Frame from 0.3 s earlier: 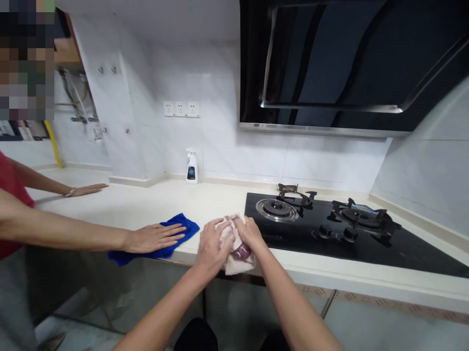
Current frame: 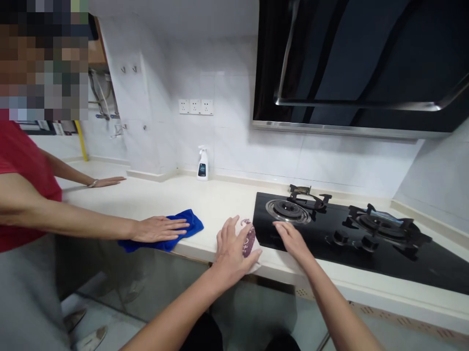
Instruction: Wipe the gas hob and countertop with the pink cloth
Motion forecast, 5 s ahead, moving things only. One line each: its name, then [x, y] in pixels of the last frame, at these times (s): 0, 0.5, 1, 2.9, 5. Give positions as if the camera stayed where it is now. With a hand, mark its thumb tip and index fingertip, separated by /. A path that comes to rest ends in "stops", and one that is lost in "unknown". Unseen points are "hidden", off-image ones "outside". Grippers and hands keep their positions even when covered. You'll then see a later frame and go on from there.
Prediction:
pink cloth: [245, 240] [243, 238] [249, 220] [255, 203] [233, 212]
left hand: [257, 249]/[253, 225] [252, 246]/[256, 235] [251, 234]/[250, 217] [263, 199]/[262, 197] [242, 211]/[240, 207]
right hand: [277, 223]/[270, 223] [302, 250]/[300, 241] [301, 249]/[300, 240] unknown

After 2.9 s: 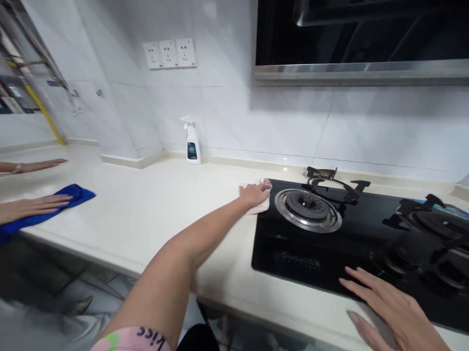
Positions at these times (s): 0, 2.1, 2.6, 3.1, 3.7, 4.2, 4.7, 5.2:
pink cloth: [258, 196] [227, 213] [220, 228] [169, 219] [240, 264] [125, 257] [134, 256] [228, 276]
left hand: [269, 192]/[267, 187] [239, 212]/[237, 204] [226, 226]/[230, 214] [176, 216]/[177, 206] [251, 274]/[253, 252] [123, 250]/[131, 233] [137, 260]/[133, 242] [241, 305]/[231, 282]

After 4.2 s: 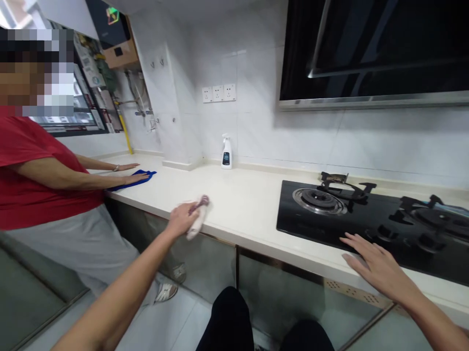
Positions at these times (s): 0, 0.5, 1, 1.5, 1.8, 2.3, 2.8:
pink cloth: [196, 216] [203, 215] [261, 230] [335, 250] [347, 246] [340, 249] [342, 251]
left hand: [197, 211]/[198, 204] [205, 217]/[201, 208] [270, 247]/[264, 233] [356, 287]/[355, 258] [333, 279]/[344, 244] [244, 214]/[245, 205] [151, 189]/[138, 181]
right hand: [344, 258]/[339, 241] [341, 251]/[338, 238] [347, 245]/[337, 236] [384, 244]/[362, 234] [340, 273]/[342, 249] [314, 264]/[312, 245] [322, 270]/[313, 250]

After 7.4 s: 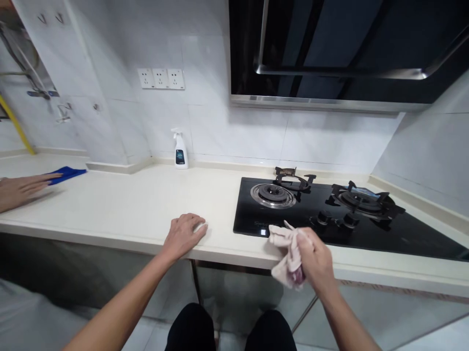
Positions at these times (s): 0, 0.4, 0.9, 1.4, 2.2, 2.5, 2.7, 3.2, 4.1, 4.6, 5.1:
pink cloth: [288, 253] [307, 228] [296, 222] [244, 206] [238, 197] [233, 228] [260, 227] [260, 220] [391, 235] [358, 217] [351, 211]
right hand: [299, 233]/[292, 236] [331, 215]/[329, 213] [286, 225]/[288, 212] [238, 208]/[238, 200] [232, 200]/[234, 193] [231, 235]/[227, 222] [262, 234]/[258, 223] [257, 228]/[255, 218] [394, 235]/[392, 231] [353, 210]/[347, 210] [347, 201]/[345, 205]

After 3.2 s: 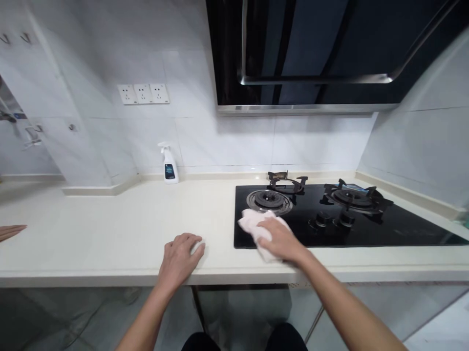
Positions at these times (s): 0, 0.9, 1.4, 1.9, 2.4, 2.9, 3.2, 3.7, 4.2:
pink cloth: [261, 230] [386, 229] [354, 215] [346, 209] [315, 198] [301, 205] [297, 210] [313, 229] [409, 253]
right hand: [259, 240]/[256, 228] [390, 229]/[387, 224] [349, 208]/[343, 208] [341, 200]/[340, 204] [307, 196]/[310, 193] [288, 204]/[289, 198] [282, 207]/[282, 202] [311, 235]/[301, 228] [404, 235]/[394, 231]

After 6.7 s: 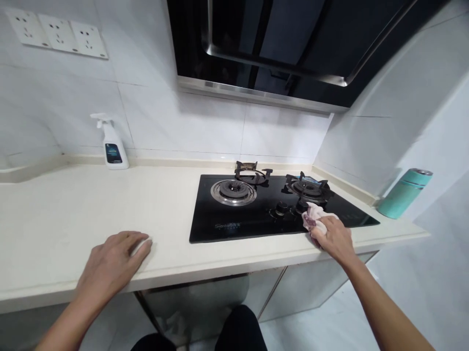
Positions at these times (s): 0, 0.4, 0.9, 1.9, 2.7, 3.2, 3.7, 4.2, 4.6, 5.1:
pink cloth: [317, 220] [233, 239] [235, 244] [361, 235] [213, 275] [250, 239] [269, 241] [244, 245] [218, 245] [263, 241]
right hand: [313, 226]/[313, 221] [234, 261]/[232, 243] [227, 270]/[229, 252] [353, 235]/[358, 233] [214, 308]/[205, 294] [262, 235]/[256, 227] [307, 231]/[302, 221] [234, 293]/[224, 255] [204, 280]/[191, 252] [264, 271]/[252, 249]

